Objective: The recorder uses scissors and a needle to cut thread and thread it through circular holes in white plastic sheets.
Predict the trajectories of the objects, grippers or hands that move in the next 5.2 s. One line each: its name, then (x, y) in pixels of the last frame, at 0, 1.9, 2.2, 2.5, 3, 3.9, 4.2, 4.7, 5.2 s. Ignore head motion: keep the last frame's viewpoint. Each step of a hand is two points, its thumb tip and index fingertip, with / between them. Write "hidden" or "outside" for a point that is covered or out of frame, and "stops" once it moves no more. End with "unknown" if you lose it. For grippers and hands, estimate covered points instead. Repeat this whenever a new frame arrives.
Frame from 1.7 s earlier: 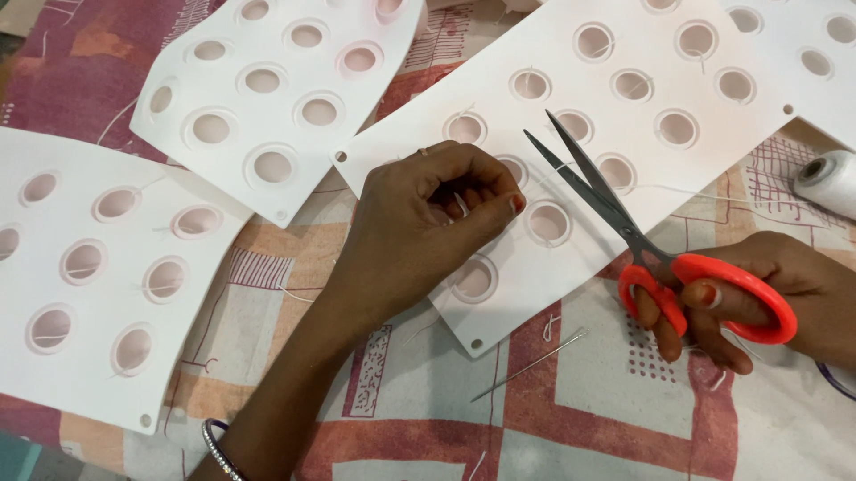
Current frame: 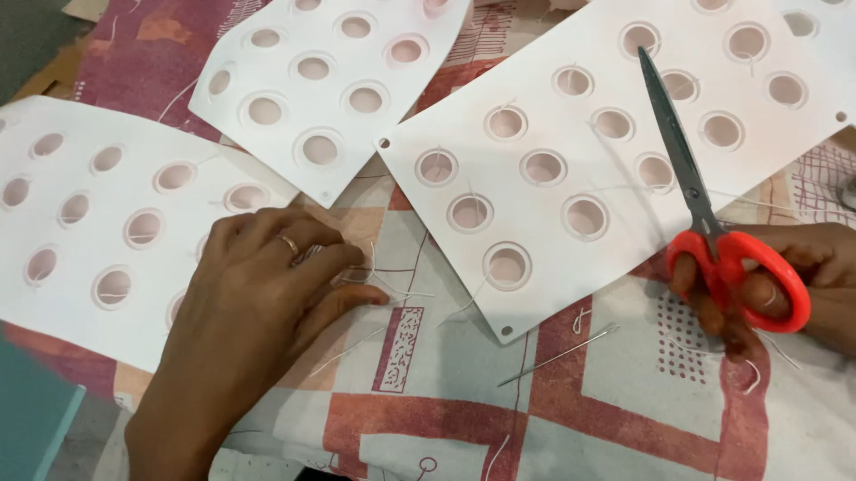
orange-handled scissors: hidden (705, 317) (692, 263) (698, 236) (677, 236) (664, 249) (656, 248) (652, 248) (649, 246)
white thread strand: (682, 188) (662, 147) (663, 151) (662, 154) (684, 158) (678, 169) stops
left hand: (365, 297)/(348, 266) (527, 119)/(532, 113) (536, 125)/(538, 115) (552, 150)/(554, 137) (556, 151)/(552, 152) (568, 169)/(571, 158) (573, 167)/(575, 163) stops

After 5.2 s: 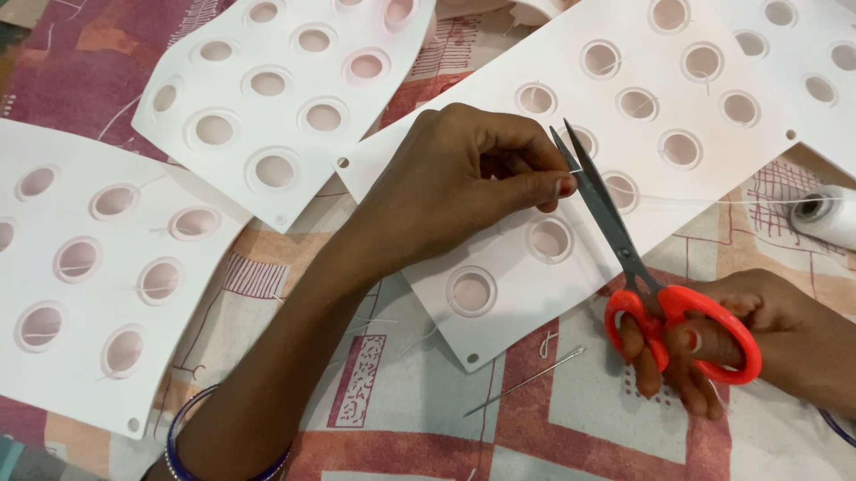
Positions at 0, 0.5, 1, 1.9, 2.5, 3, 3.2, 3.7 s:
orange-handled scissors: (631, 262) (631, 263) (629, 261) (643, 278) (643, 277) (650, 267) (648, 266) hidden
white thread strand: (665, 199) (664, 200) (662, 206) (663, 204) (682, 227) (683, 226) (682, 229) (651, 223)
left hand: (560, 191)/(560, 184) (558, 189)/(561, 183) (557, 190)/(561, 182) (566, 201)/(577, 173) (597, 200)/(626, 171) (587, 187)/(607, 195) (591, 189)/(608, 193) (578, 163)/(599, 185)
right hand: (667, 327)/(651, 337) (663, 320)/(656, 335) (675, 332)/(632, 328) (688, 378)/(675, 383) (718, 372)/(682, 378) (730, 370)/(641, 359) (724, 371)/(642, 354) unknown

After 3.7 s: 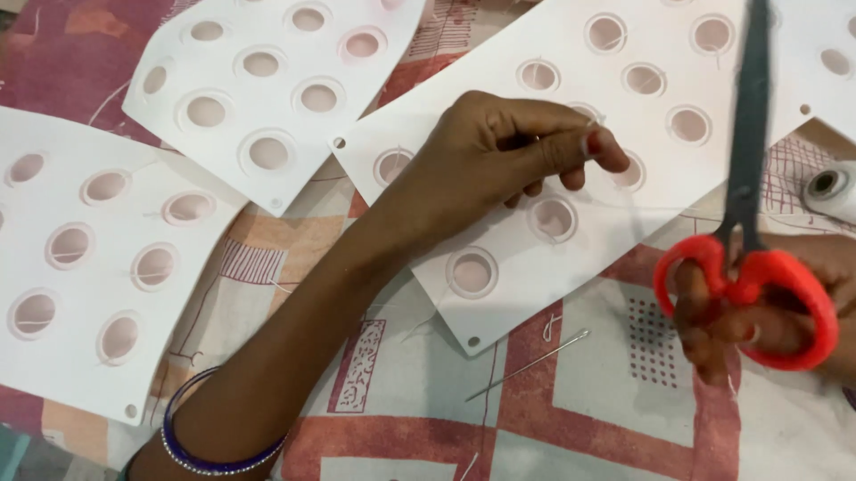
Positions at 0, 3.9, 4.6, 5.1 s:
white thread strand: (669, 208) (707, 174) (715, 180) (726, 194)
left hand: (594, 145)/(614, 170) (603, 166)/(592, 143) (628, 193)/(654, 121) (637, 219)/(645, 206)

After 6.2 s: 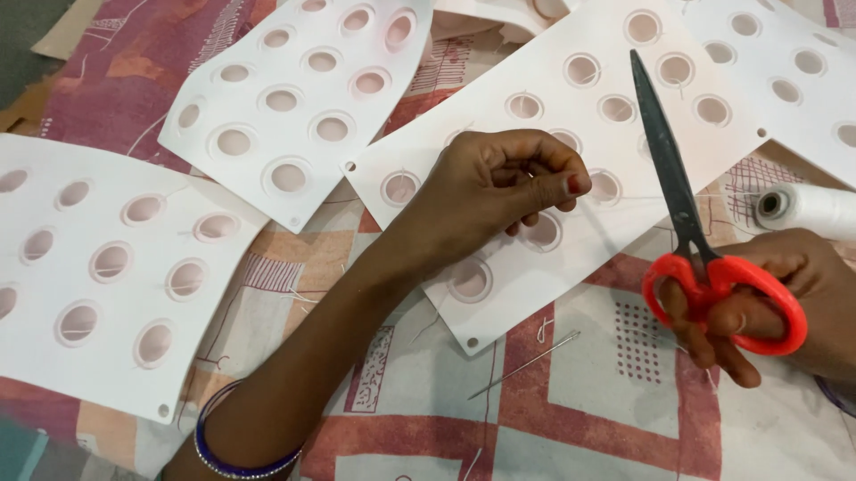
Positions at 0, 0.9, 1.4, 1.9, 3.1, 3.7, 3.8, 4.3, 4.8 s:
orange-handled scissors: (687, 227) (692, 246) (718, 353) (704, 339) stops
white sheet with round cavities: (575, 140) (575, 140) (575, 140) (575, 140) (588, 165) (576, 156) (576, 158) (576, 158) (580, 145)
left hand: (568, 183)/(576, 184) (363, 298)/(361, 295) (378, 320)/(365, 276) (406, 242)/(390, 212) (446, 343)/(446, 214) (442, 311)/(483, 250) (414, 309)/(465, 259) (415, 231)/(449, 190) (388, 211)/(404, 165)
right hand: (704, 312)/(689, 310) (686, 296)/(663, 292) (772, 357)/(736, 299) (807, 242)/(801, 199) (625, 296)/(595, 245) (549, 360)/(508, 328) (552, 361)/(511, 329) (589, 307)/(560, 252) (606, 323)/(578, 285)

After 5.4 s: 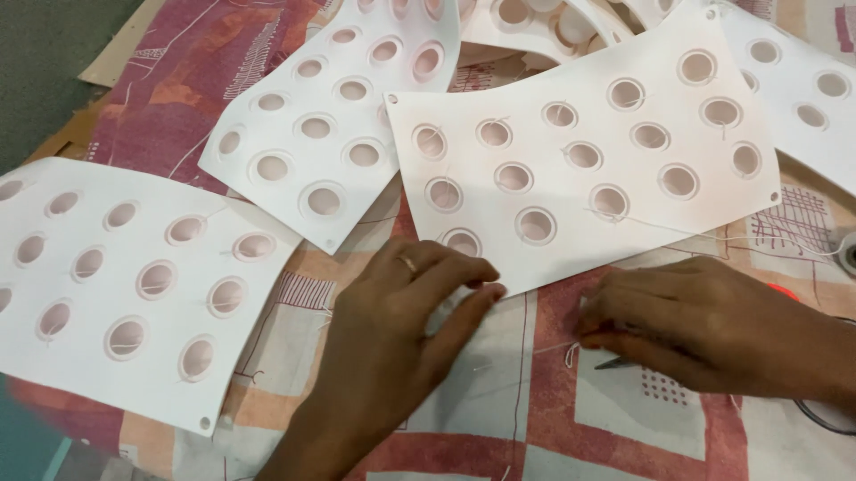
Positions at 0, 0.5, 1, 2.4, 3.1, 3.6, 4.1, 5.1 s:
long metal needle: (532, 354) (560, 298) (351, 229) (484, 164) (493, 182) (522, 201) (550, 220) (559, 224)
white thread strand: (689, 232) (689, 232) hidden (756, 229) (719, 180) (760, 225) (765, 217) (762, 217)
left hand: (482, 288)/(476, 267) (550, 303)/(532, 296) (344, 210)/(362, 221) (475, 160)/(488, 172) (486, 187)/(492, 199) (517, 207)/(516, 206) (548, 226)/(547, 228) (549, 232)/(546, 223)
right hand: (601, 358)/(592, 336) (586, 303)/(589, 268) (503, 226)/(484, 204) (538, 275)/(530, 253) (738, 142)/(717, 169) (584, 212)/(575, 211) (592, 203)/(570, 220) (591, 211)/(566, 211)

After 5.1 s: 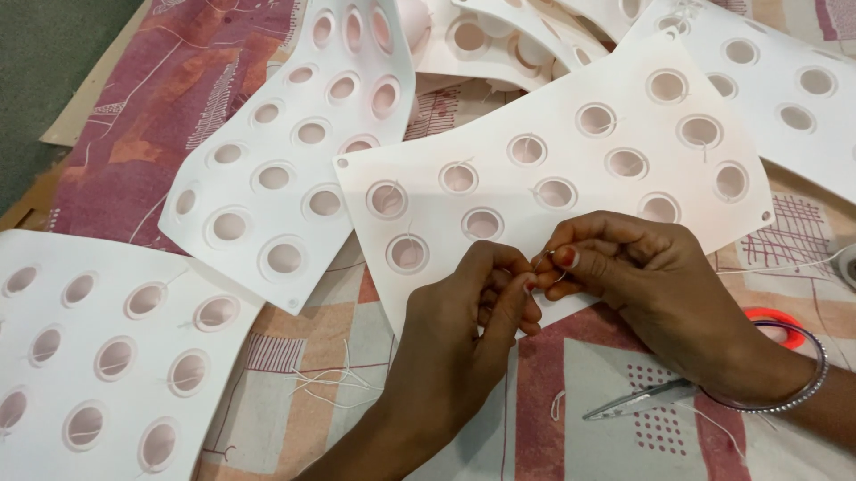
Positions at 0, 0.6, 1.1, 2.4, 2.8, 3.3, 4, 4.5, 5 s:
right hand: (572, 254)/(547, 253) (567, 259)/(544, 256) (569, 258)/(545, 252) (596, 248)/(579, 264) (571, 251)/(552, 251) (567, 257)/(545, 255) stops

